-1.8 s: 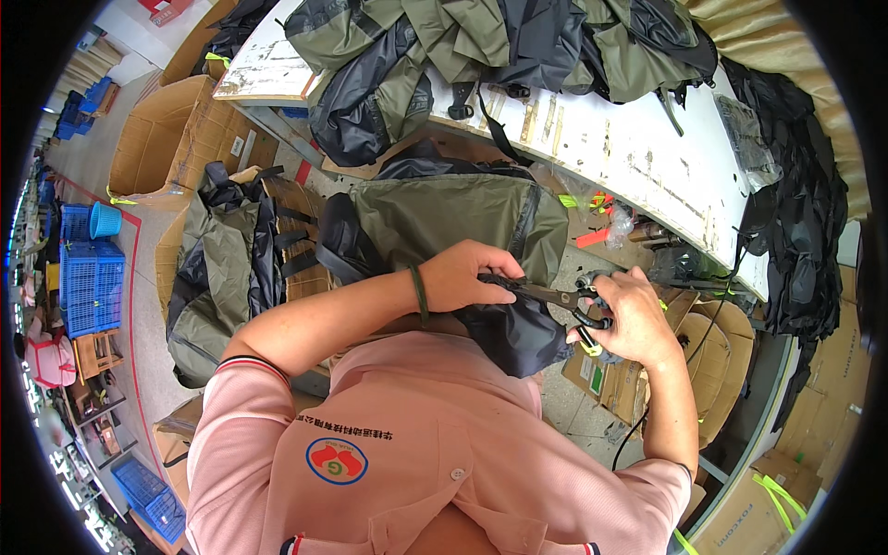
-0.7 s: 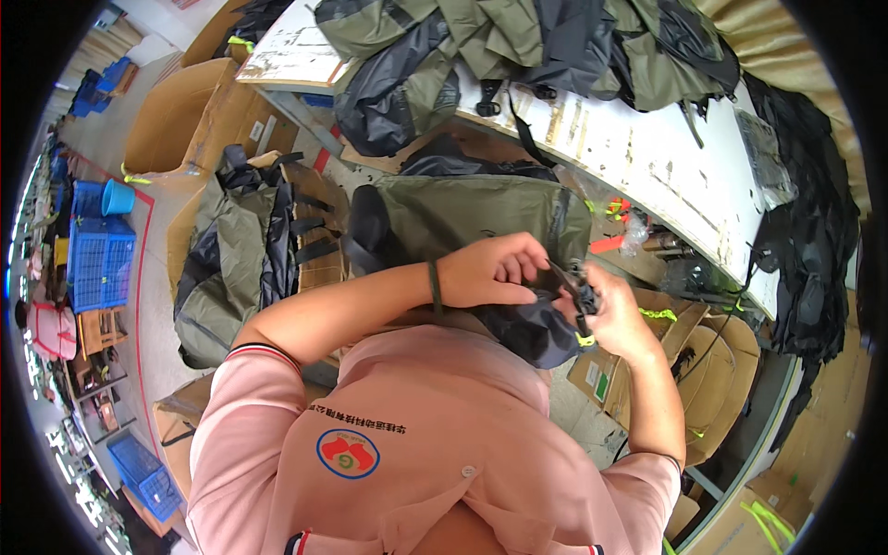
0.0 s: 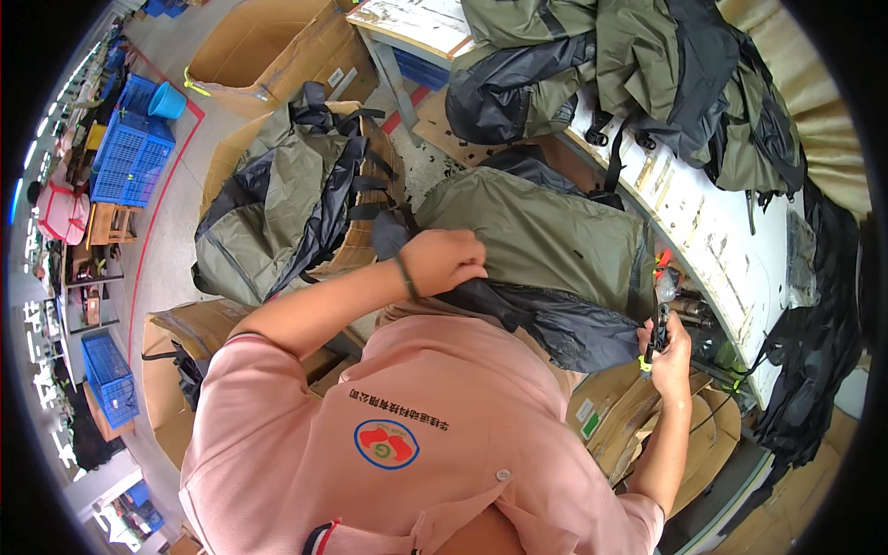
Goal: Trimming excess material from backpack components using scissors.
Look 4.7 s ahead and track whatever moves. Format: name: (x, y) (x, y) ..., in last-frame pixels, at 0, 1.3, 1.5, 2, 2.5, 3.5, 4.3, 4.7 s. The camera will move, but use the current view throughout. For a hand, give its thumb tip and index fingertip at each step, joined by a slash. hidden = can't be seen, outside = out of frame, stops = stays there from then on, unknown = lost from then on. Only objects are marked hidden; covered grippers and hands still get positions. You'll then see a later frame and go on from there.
black scissors with neon yellow wrap: (658, 325) (642, 337) (635, 331) (695, 221) (727, 113) (719, 347) (779, 389) (636, 393)
olive and black backpack shell: (541, 257) (538, 259) (540, 252) (315, 164) (288, 169) stops
olive and black backpack shell: (666, 76) (666, 76) (666, 76) (666, 76) (692, 41) (601, 249) (617, 255) (544, 279)
left hand: (473, 282)/(481, 261) (488, 260)/(492, 258) (483, 255)/(488, 252) (193, 191)/(191, 195) (324, 176)/(318, 159) (517, 202)/(523, 195) (385, 239)/(407, 235) (477, 275)/(477, 267)
right hand: (641, 336)/(654, 333) (630, 347)/(640, 338) (623, 342)/(635, 330) (661, 231)/(683, 232) (692, 105)/(714, 105) (690, 355)/(709, 345) (750, 382)/(768, 372) (617, 408)/(624, 393)

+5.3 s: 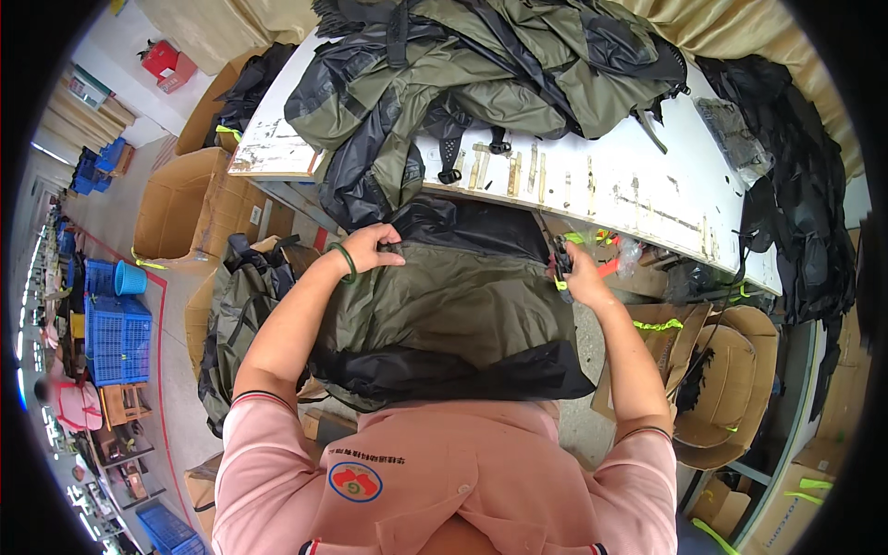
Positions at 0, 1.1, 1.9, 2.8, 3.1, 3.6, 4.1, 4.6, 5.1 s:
black scissors with neon yellow wrap: (561, 255) (592, 278) (464, 278) (542, 284) (525, 272) (472, 268) (473, 270) (539, 317) (544, 380)
olive and black backpack shell: (451, 308) (437, 336) (427, 346) (421, 318) (434, 318) (429, 324) (426, 327) (424, 282) (441, 293)
left hand: (402, 263)/(399, 243) (393, 299)/(390, 288) (410, 296)/(411, 287) (379, 249)/(378, 238) (404, 261)/(407, 236) (411, 277)/(414, 248) (410, 281)/(414, 254) (358, 208)/(360, 191) (485, 338)/(494, 332)
right hand: (557, 275)/(557, 261) (588, 296)/(593, 282) (479, 309)/(498, 268) (528, 303)/(552, 286) (519, 311)/(547, 282) (479, 306)/(506, 269) (480, 305)/(505, 275) (531, 340)/(533, 322) (546, 403)/(543, 393)

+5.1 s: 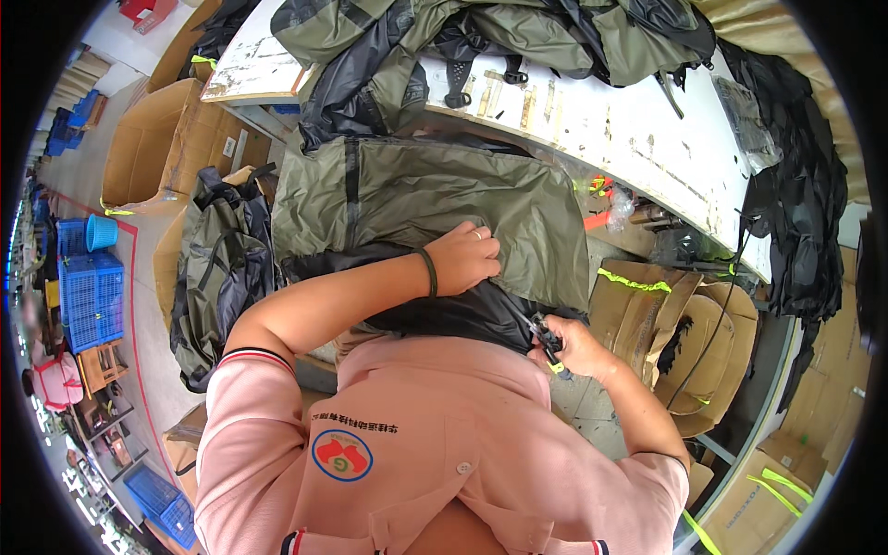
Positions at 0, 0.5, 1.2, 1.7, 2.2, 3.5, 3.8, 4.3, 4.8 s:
black scissors with neon yellow wrap: (541, 332) (554, 276) (555, 282) (564, 287) (542, 293) (551, 308) (551, 304) (594, 159) (629, 6)
olive and black backpack shell: (437, 229) (428, 237) (423, 238) (422, 239) (420, 246) (382, 249) (374, 257) (249, 278) (250, 242)
olive and black backpack shell with straps: (604, 31) (604, 31) (604, 31) (604, 31) (604, 31) (604, 31) (604, 31) (604, 31) outside
left hand: (483, 282)/(493, 275) (492, 272)/(492, 267) (494, 276)/(495, 272) (492, 280)/(493, 275) (358, 214)/(355, 210) (349, 280)/(348, 270) (340, 279)/(330, 277) (221, 366)/(210, 356) (280, 329)/(276, 339)
right hand: (542, 356)/(540, 345) (533, 300)/(557, 280) (559, 314)/(587, 290) (559, 312)/(586, 295) (537, 316)/(542, 301) (561, 324)/(555, 309) (561, 323)/(555, 307) (595, 184)/(597, 169) (621, 15)/(639, 13)

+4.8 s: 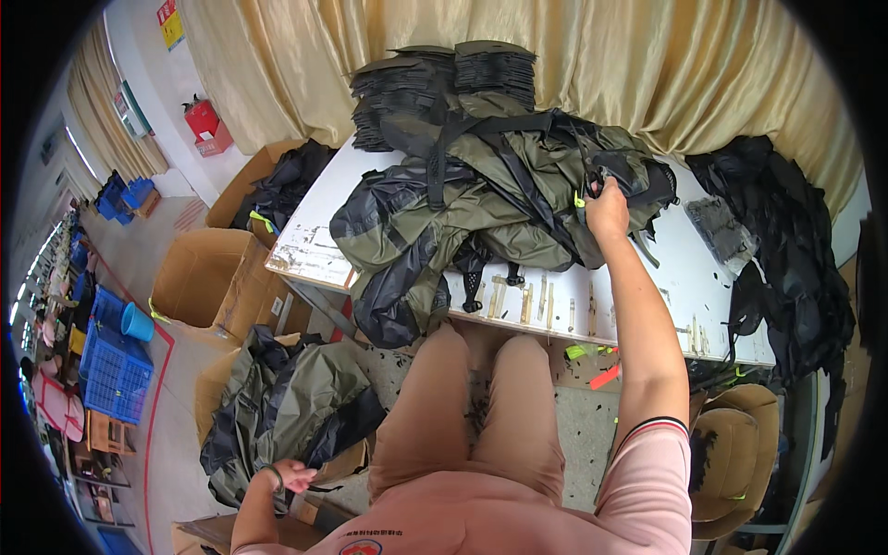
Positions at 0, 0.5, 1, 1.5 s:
black scissors with neon yellow wrap: (594, 186) (652, 313) (551, 386) (748, 327)
olive and black backpack shell with straps: (569, 173) (588, 221) (616, 284) (630, 289)
left hand: (315, 474)/(309, 482) (423, 356)/(424, 331) (541, 301)/(545, 284) (423, 149)/(444, 131)
right hand: (589, 198)/(603, 190) (617, 333)/(631, 318) (541, 400)/(552, 385) (720, 318)/(731, 313)

